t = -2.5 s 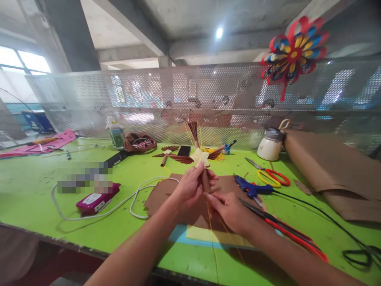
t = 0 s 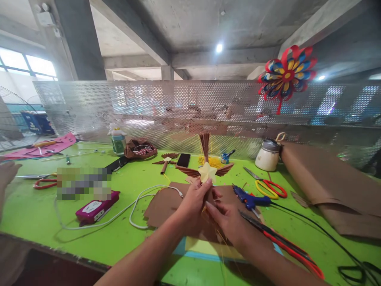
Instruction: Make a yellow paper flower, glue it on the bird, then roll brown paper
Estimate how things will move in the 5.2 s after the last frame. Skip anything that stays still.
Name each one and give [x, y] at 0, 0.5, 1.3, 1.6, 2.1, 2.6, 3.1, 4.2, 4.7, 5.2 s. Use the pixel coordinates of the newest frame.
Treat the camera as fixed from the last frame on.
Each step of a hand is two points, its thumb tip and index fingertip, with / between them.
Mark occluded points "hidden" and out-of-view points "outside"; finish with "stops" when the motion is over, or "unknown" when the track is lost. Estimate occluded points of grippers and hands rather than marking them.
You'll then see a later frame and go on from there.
brown paper bird with yellow flower: [207, 175] [201, 174] [199, 173] [198, 173] [198, 172] [198, 174] [198, 175] [202, 171] [199, 169] [202, 169]
left hand: [211, 179]/[213, 184] [208, 174]/[213, 177] [206, 174]/[209, 179] [203, 173]/[208, 178] [202, 173]/[207, 178] [201, 173]/[206, 177] [202, 174]/[207, 178] [209, 175]/[211, 187] [204, 172]/[207, 181] [203, 172]/[209, 185]
right hand: [208, 204]/[207, 215] [214, 200]/[207, 186] [208, 208]/[207, 216] [211, 205]/[207, 205] [214, 200]/[212, 202] [212, 208]/[212, 213] [210, 207]/[213, 214] [207, 207]/[203, 222] [203, 212]/[198, 228] [203, 213]/[195, 228]

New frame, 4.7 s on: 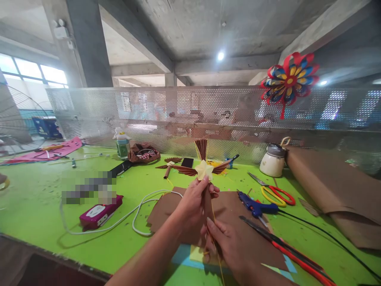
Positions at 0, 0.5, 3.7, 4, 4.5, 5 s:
brown paper bird with yellow flower: [204, 173] [207, 173] [172, 161] [173, 164] stops
left hand: [209, 177]/[212, 186] [208, 176]/[214, 190] [180, 166]/[181, 169] [213, 202]/[212, 205] [223, 201]/[224, 204] [227, 210]/[228, 214]
right hand: [209, 219]/[203, 236] [209, 220]/[200, 235] [203, 260]/[200, 271] [208, 250]/[203, 260] [263, 186]/[259, 191] [266, 197]/[263, 199]

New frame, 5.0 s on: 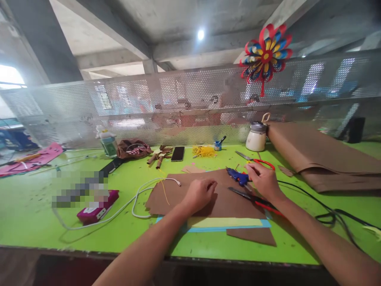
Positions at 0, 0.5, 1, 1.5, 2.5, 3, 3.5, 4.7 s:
wide brown paper sheet: [211, 200] [211, 200] [211, 200] [211, 200] [212, 190] [197, 186] [192, 181] [197, 185]
left hand: [215, 185]/[216, 189] [208, 179]/[211, 183] [199, 175]/[197, 181] [212, 203]/[213, 189] [209, 196]/[210, 201] [210, 206]/[214, 207] [207, 195]/[208, 197] [172, 186]/[169, 192]
right hand: [247, 168]/[245, 170] [251, 163]/[250, 171] [239, 173]/[240, 178] [256, 216]/[254, 211] [258, 212]/[249, 209] [241, 206]/[239, 210] [216, 203]/[214, 201] [212, 204]/[213, 202]

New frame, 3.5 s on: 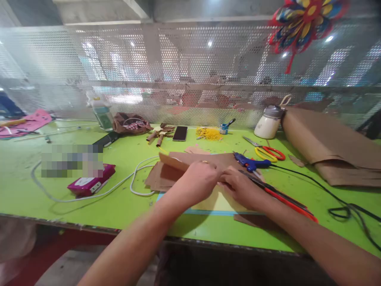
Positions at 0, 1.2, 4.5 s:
wide brown paper sheet: [199, 161] [200, 164] [214, 174]
left hand: [214, 177]/[213, 180] [173, 165]/[169, 170] [146, 115]/[139, 110]
right hand: [222, 186]/[218, 183] [217, 187]/[217, 185] [181, 174]/[185, 168]

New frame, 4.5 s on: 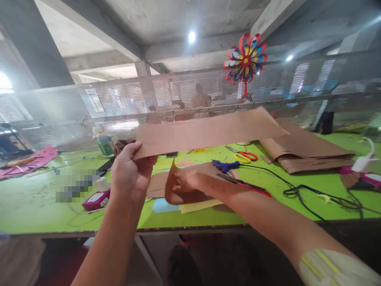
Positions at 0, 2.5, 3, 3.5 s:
long brown paper strip: [205, 133] [213, 175] [219, 163] [207, 218]
wide brown paper sheet: [193, 176] [185, 191] stops
left hand: [142, 143]/[138, 141] [185, 160]/[184, 165] [184, 163]/[183, 162] [195, 181]/[195, 181]

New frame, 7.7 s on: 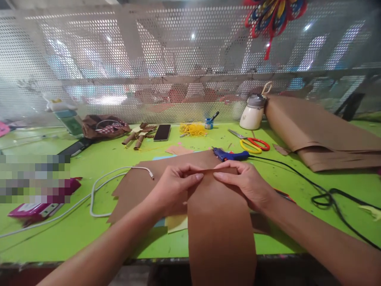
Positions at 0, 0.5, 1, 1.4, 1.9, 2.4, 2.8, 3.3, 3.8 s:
long brown paper strip: [220, 226] [222, 225] [221, 226] [218, 236] [222, 235] [225, 233] [223, 233] [223, 232] [222, 230]
left hand: [207, 177]/[207, 175] [209, 180]/[210, 174] [205, 186]/[212, 181] [208, 180]/[208, 196] [211, 189]/[207, 201] [212, 189]/[207, 200] [214, 191]/[207, 203] [215, 191]/[209, 203] [214, 188]/[208, 200]
right hand: [216, 176]/[215, 171] [219, 178]/[217, 173] [224, 180]/[223, 179] [219, 188]/[215, 190] [218, 189]/[216, 191] [213, 190]/[212, 189] [214, 185]/[219, 193] [213, 188]/[216, 194] [215, 188]/[216, 188]

